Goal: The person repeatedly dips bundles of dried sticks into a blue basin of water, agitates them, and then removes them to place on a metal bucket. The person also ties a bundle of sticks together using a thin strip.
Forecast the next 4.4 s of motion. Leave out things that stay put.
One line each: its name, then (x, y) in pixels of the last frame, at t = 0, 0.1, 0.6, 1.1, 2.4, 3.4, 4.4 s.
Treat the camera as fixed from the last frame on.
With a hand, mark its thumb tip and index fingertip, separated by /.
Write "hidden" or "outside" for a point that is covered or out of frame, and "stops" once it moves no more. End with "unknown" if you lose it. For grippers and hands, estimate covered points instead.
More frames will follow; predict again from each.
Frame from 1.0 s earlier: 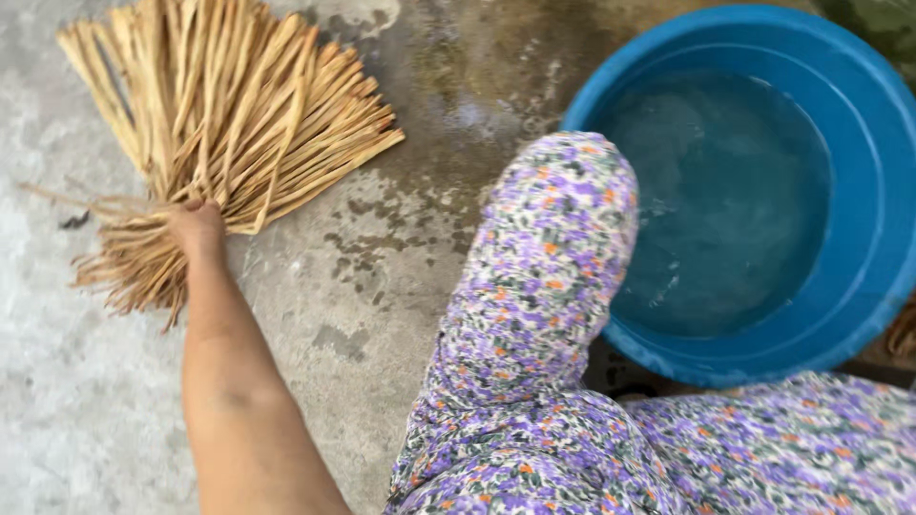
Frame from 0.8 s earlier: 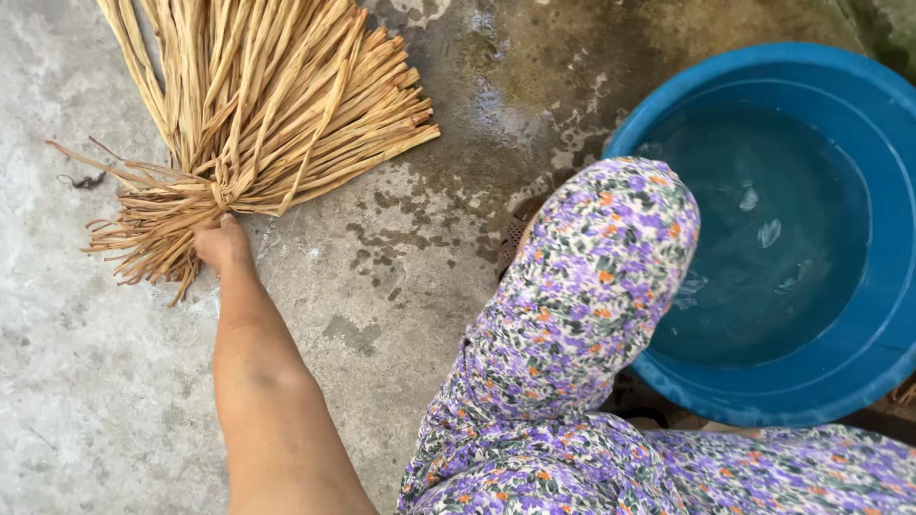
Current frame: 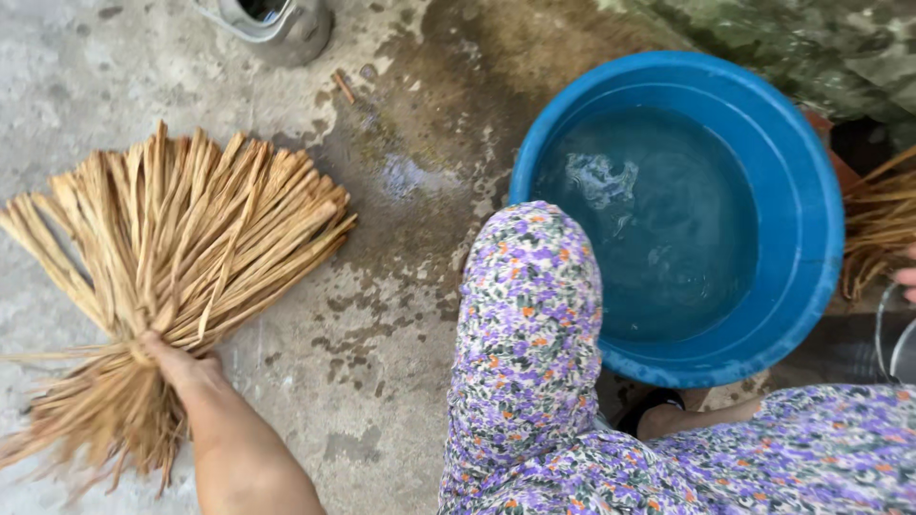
bundle of dried sticks: (172, 279) (165, 260) (383, 12) (782, 74) (745, 176) (730, 172) (712, 161)
thin dried tying strip: hidden hidden outside (828, 68) (781, 207) (784, 208) (765, 202)
left hand: (132, 322)/(153, 316) (123, 299)/(123, 303) outside (848, 103)/(875, 12) (855, 161)/(858, 103) (826, 128)/(841, 115) (837, 117)/(834, 76)
right hand: (884, 275)/(878, 262) (884, 262)/(876, 248) (803, 210)/(780, 187) (851, 203)/(892, 140) outside (802, 230)/(821, 227) (775, 228)/(812, 205)

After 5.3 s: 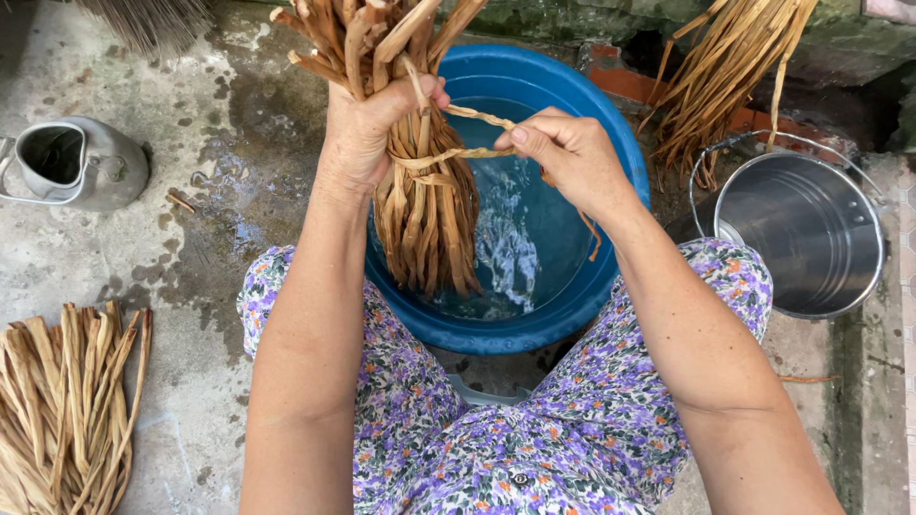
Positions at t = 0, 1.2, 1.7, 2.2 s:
bundle of dried sticks: (408, 136) (291, 126) (165, 133) (89, 138)
thin dried tying strip: (494, 147) (625, 45) (705, 75) (648, 87)
left hand: (431, 88)/(424, 57) (264, 48)/(244, 2) unknown
right hand: (514, 133)/(504, 143) (857, 35)/(814, 58) (843, 51)/(824, 58) (808, 44)/(783, 59)

